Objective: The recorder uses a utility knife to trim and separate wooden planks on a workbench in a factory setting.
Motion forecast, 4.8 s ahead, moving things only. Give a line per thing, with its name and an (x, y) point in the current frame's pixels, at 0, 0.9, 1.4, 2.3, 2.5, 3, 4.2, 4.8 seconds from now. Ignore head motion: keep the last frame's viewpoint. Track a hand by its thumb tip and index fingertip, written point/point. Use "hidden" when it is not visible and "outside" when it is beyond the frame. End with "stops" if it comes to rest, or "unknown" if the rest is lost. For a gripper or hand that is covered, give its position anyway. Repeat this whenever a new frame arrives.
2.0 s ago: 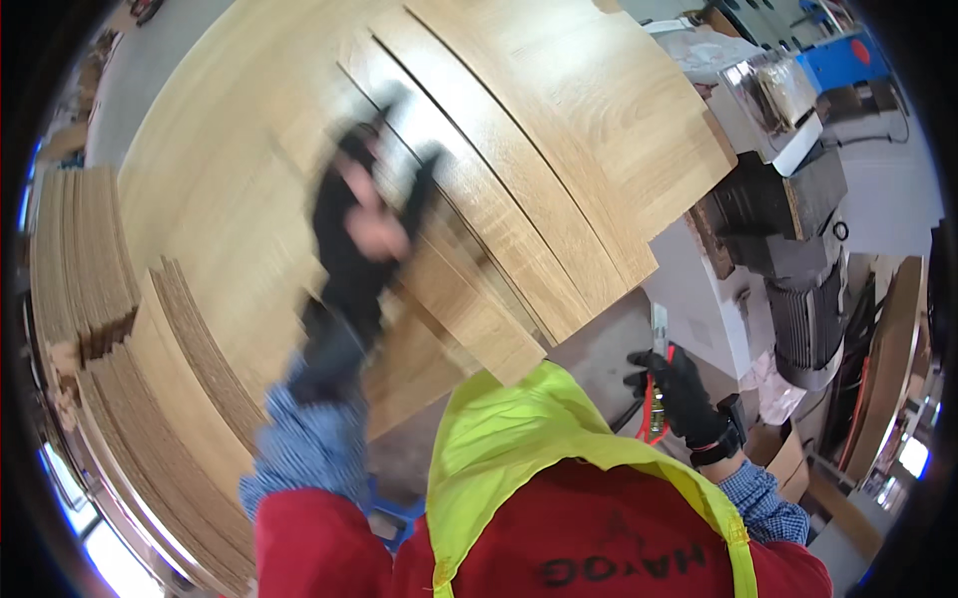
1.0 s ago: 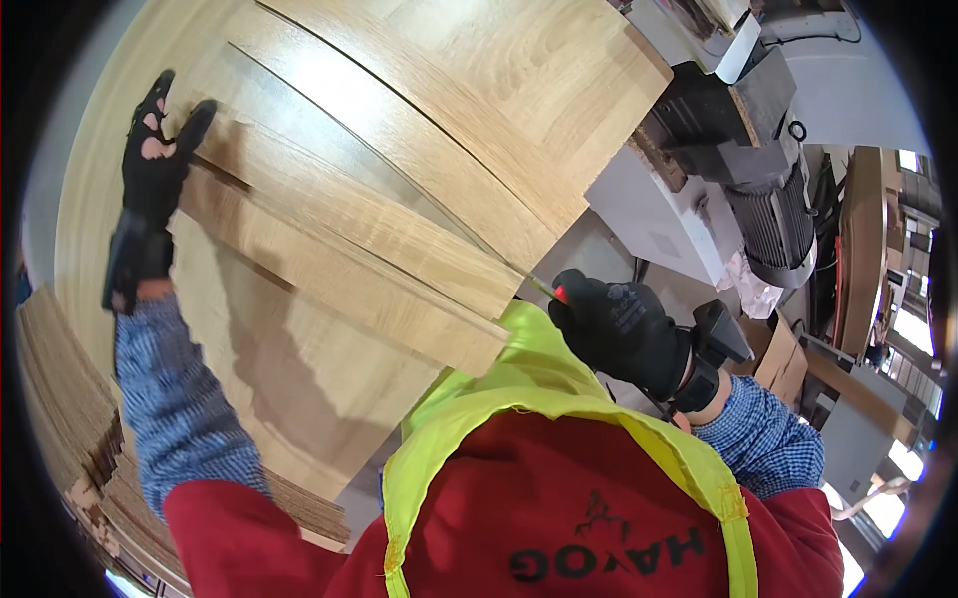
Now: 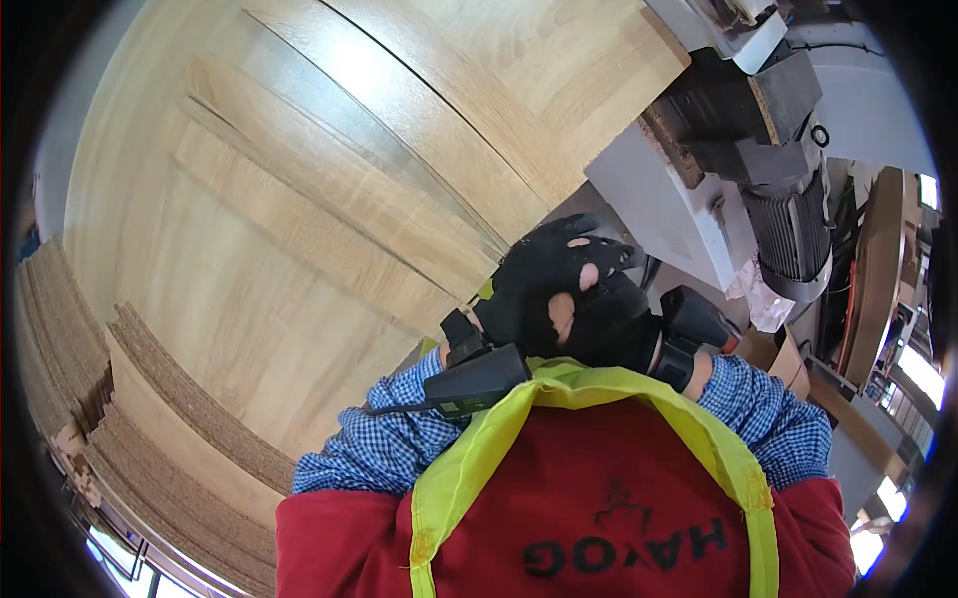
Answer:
red utility knife: hidden hidden (581, 280) hidden hidden hidden (508, 112) (527, 307)
light wood plank: (292, 239) (292, 239) (292, 239) (292, 239) (292, 239) (292, 239) (295, 230) (339, 327)
light wood plank: (332, 187) (332, 187) (332, 187) (332, 187) (332, 187) (332, 187) (332, 187) (370, 287)
light wood plank: (404, 120) (404, 120) (400, 117) (375, 120) (375, 120) (375, 120) (375, 120) (407, 251)
light wood plank: (457, 87) (457, 87) (457, 87) (457, 87) (457, 87) (457, 87) (412, 56) (436, 202)
left hand: (624, 307)/(625, 274) (611, 295)/(613, 263) (290, 26)/outside (648, 249)/(677, 194) (658, 251)/(652, 230) (624, 274)/(649, 231) (344, 272)/(302, 248) (400, 383)/(385, 366)
right hand: (556, 301)/(536, 285) (545, 291)/(535, 279) (563, 294)/(561, 285) (576, 271)/(572, 241) (574, 280)/(562, 246) (588, 283)/(597, 256) (478, 79)/(496, 86) (506, 296)/(525, 282)

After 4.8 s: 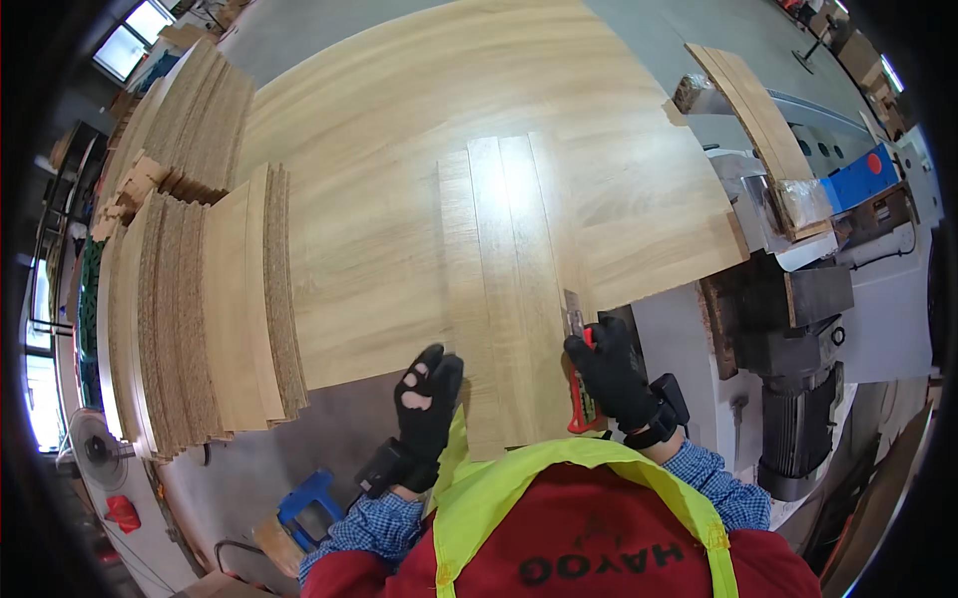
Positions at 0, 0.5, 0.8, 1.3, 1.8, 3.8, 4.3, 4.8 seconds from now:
red utility knife: (578, 366) (586, 370) (534, 389) (286, 388) (283, 370) (314, 367) (334, 356) (729, 183)
light wood plank: (464, 292) (470, 296) (398, 326) (201, 350) (195, 338) (195, 338) hidden hidden
light wood plank: (498, 284) (501, 287) (429, 316) (213, 340) (210, 331) (210, 331) hidden hidden
light wood plank: (531, 281) (536, 280) (461, 309) (213, 340) (198, 336) (198, 336) hidden hidden
light wood plank: (560, 269) (571, 267) (498, 288) (233, 313) (245, 303) (234, 312) (234, 312) hidden
left hand: (456, 372)/(451, 357) (502, 379)/(501, 362) (441, 421)/(445, 401) (231, 403)/(241, 391) (242, 429)/(204, 402) (263, 413)/(270, 401) (255, 428)/(239, 413) (512, 277)/(514, 261)
right hand: (570, 348)/(583, 352) (578, 353)/(574, 356) (523, 383)/(519, 383) (267, 363)/(275, 367) (274, 358)/(276, 349) (307, 333)/(307, 348) (320, 324)/(328, 337) (725, 169)/(729, 183)

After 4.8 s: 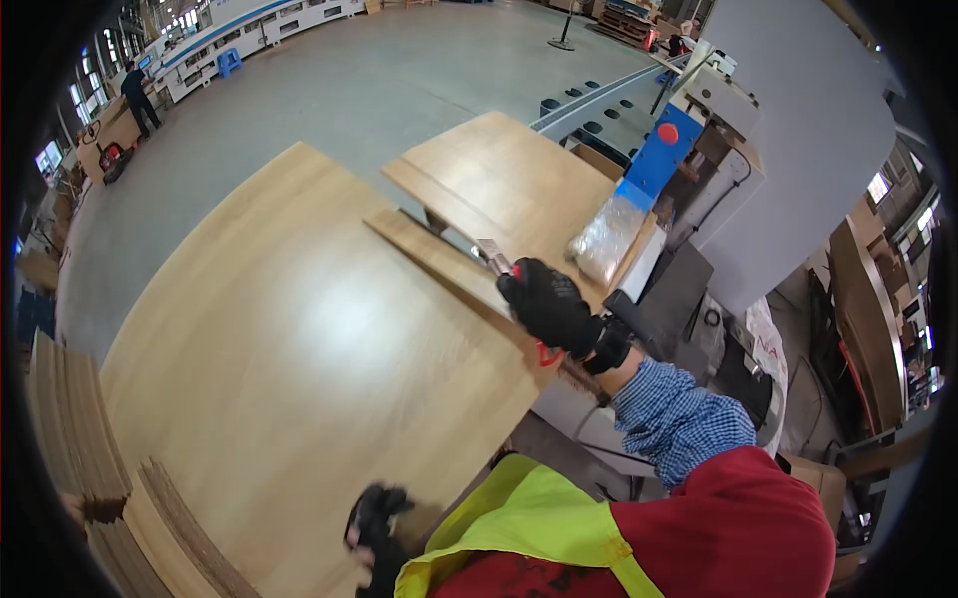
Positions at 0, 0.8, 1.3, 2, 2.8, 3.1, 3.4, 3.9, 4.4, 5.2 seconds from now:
red utility knife: (518, 296) (503, 273) (494, 315) (519, 250) (450, 330) (446, 333) (448, 322) (517, 312) (573, 302) (584, 192)
oak-look wooden panel: (486, 202) (451, 252) (433, 322) (425, 336) (418, 347) stops
oak-look wooden panel: (542, 167) (542, 167) (542, 167) (468, 248) (404, 319) (407, 324) (429, 287) stops
oak-look wooden panel: hidden (621, 92) (621, 92) (621, 92) (621, 92) (621, 92) (621, 92) (621, 92) (621, 92) (525, 186)
left hand: (374, 507)/(371, 483) (419, 311)/(429, 311) (417, 355)/(355, 318) (454, 277)/(443, 271) (381, 360)/(352, 337) (349, 374)/(343, 355) (358, 363)/(348, 351) (370, 352)/(341, 334) (362, 342)/(324, 320) (519, 250)/(504, 232)
right hand: (507, 286)/(519, 294) (484, 245)/(504, 253) (474, 291)/(487, 285) (506, 223)/(518, 227) (433, 304)/(449, 311) (425, 316)/(435, 320) (431, 293)/(443, 298) (522, 263)/(514, 284) (566, 271)/(564, 289) (569, 168)/(571, 179)

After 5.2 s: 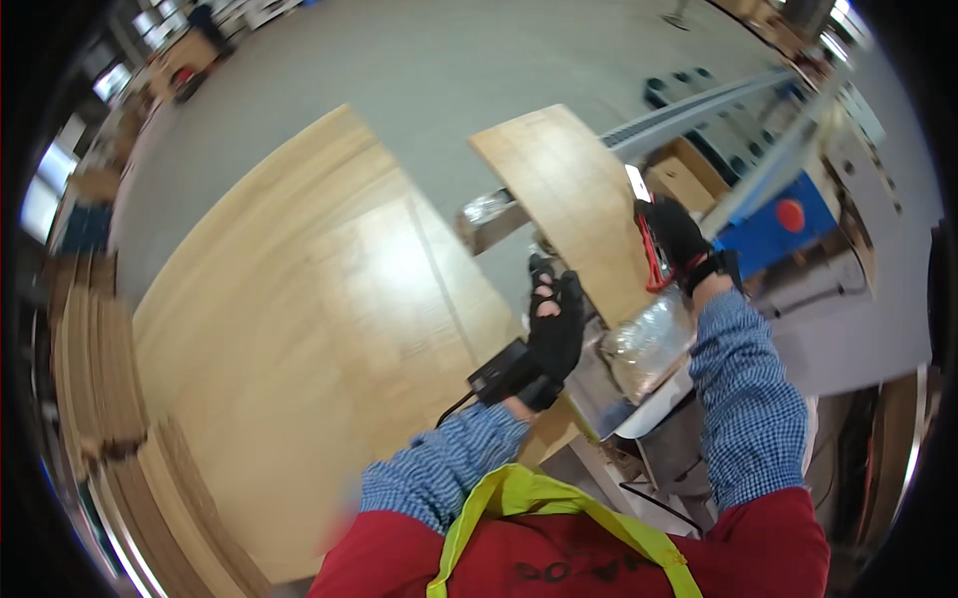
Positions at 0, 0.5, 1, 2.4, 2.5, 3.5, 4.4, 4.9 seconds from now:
red utility knife: (648, 232) (452, 376) (392, 434) (370, 587) (368, 584) (386, 586) hidden hidden
oak-look wooden panel: (426, 365) (426, 365) (401, 409) (384, 463) stops
oak-look wooden panel: (428, 359) (428, 359) (385, 413) (365, 461) stops
oak-look wooden panel: (427, 329) (427, 329) (345, 432) (325, 490) stops
oak-look wooden panel: (576, 209) (384, 370) (323, 442) (333, 464) (333, 462) (286, 523) stops
left hand: (551, 293)/(538, 265) (361, 380)/(342, 361) (321, 431)/(292, 412) (249, 365)/(246, 332) (248, 364)/(245, 331) (301, 535)/(297, 502) outside outside/(433, 597)
right hand: (636, 198)/(636, 210) (435, 350)/(454, 343) (372, 413)/(393, 409) (371, 583)/(375, 578) (366, 586)/(372, 575) (391, 592)/(396, 584) outside/(378, 596) outside/(377, 597)

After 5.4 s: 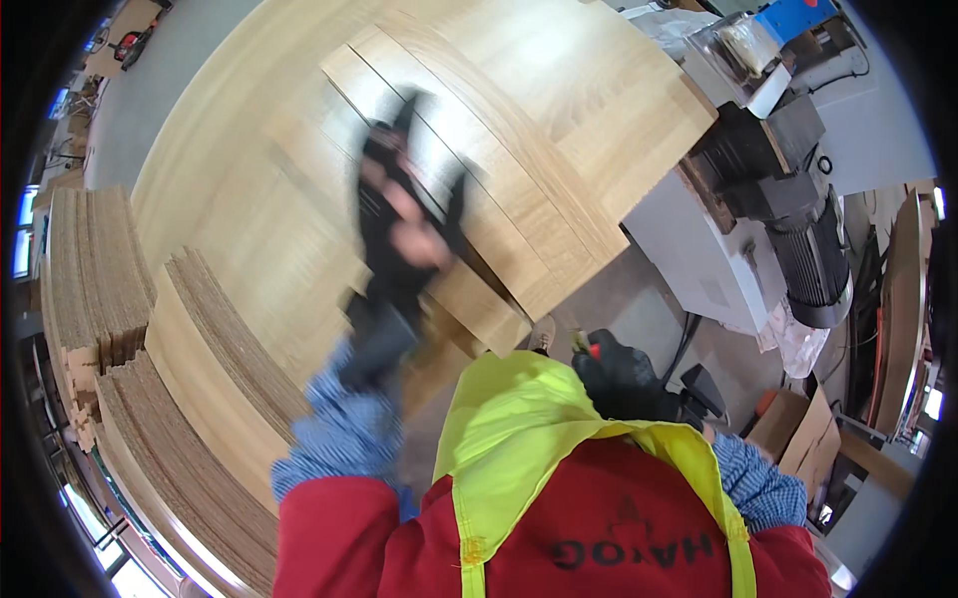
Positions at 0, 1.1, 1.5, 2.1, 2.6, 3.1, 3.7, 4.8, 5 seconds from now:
red utility knife: (591, 350) (585, 319) hidden hidden hidden (622, 325) (593, 284) hidden hidden
oak-look wooden panel: (479, 149) (479, 149) (479, 149) (479, 149) (479, 149) (479, 149) (435, 206) (477, 162) (477, 162)
left hand: (453, 169)/(408, 115) (490, 177)/(485, 132) (643, 341)/(655, 300) (656, 331)/(647, 320) (643, 334)/(652, 305) (425, 141)/(392, 99) (320, 79)/(309, 54) (692, 317)/(703, 275) (673, 302)/(677, 276)
right hand: (588, 375)/(575, 356) (593, 335)/(597, 320) (587, 343)/(579, 322) (599, 340)/(596, 318) (589, 333)/(590, 338) (610, 349)/(605, 335) (580, 271)/(584, 287) (637, 298)/(628, 285) (634, 290)/(627, 288)

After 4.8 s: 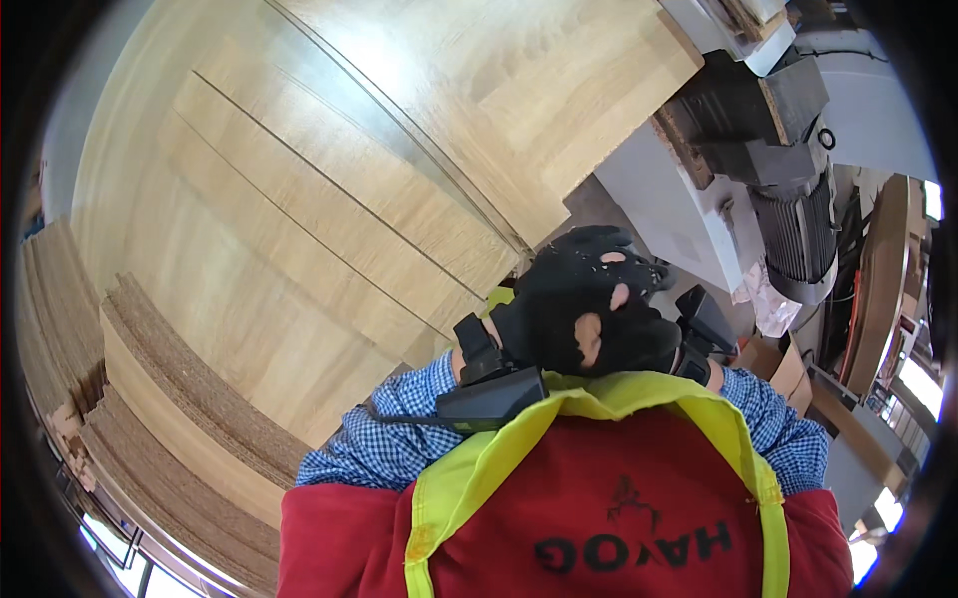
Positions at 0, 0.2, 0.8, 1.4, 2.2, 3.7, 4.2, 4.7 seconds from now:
red utility knife: hidden hidden hidden (635, 259) (513, 313) (265, 505) (267, 472) (537, 298)
oak-look wooden panel: (449, 127) (449, 127) (449, 127) (449, 127) (437, 223) (201, 514) (197, 484) (202, 456)
oak-look wooden panel: (359, 179) (359, 179) (359, 179) (359, 179) (399, 273) (211, 484) (208, 467) hidden
oak-look wooden panel: (322, 217) (322, 217) (322, 217) (322, 217) (365, 302) (214, 507) (205, 480) hidden
oak-look wooden panel: (284, 254) (284, 254) (284, 254) (284, 254) (333, 349) (219, 535) (204, 503) hidden
left hand: (643, 336)/(662, 289) (623, 314)/(630, 285) (617, 299)/(625, 264) (462, 283)/(397, 226) (409, 373)/(364, 366) (242, 529)/(231, 505) (262, 503)/(231, 503) (274, 494)/(233, 467)
right hand: (582, 297)/(573, 283) (578, 291)/(569, 290) (549, 304)/(546, 301) (599, 249)/(595, 212) (502, 316)/(516, 308) (232, 505)/(237, 494) (253, 473)/(241, 463) (531, 261)/(502, 253)

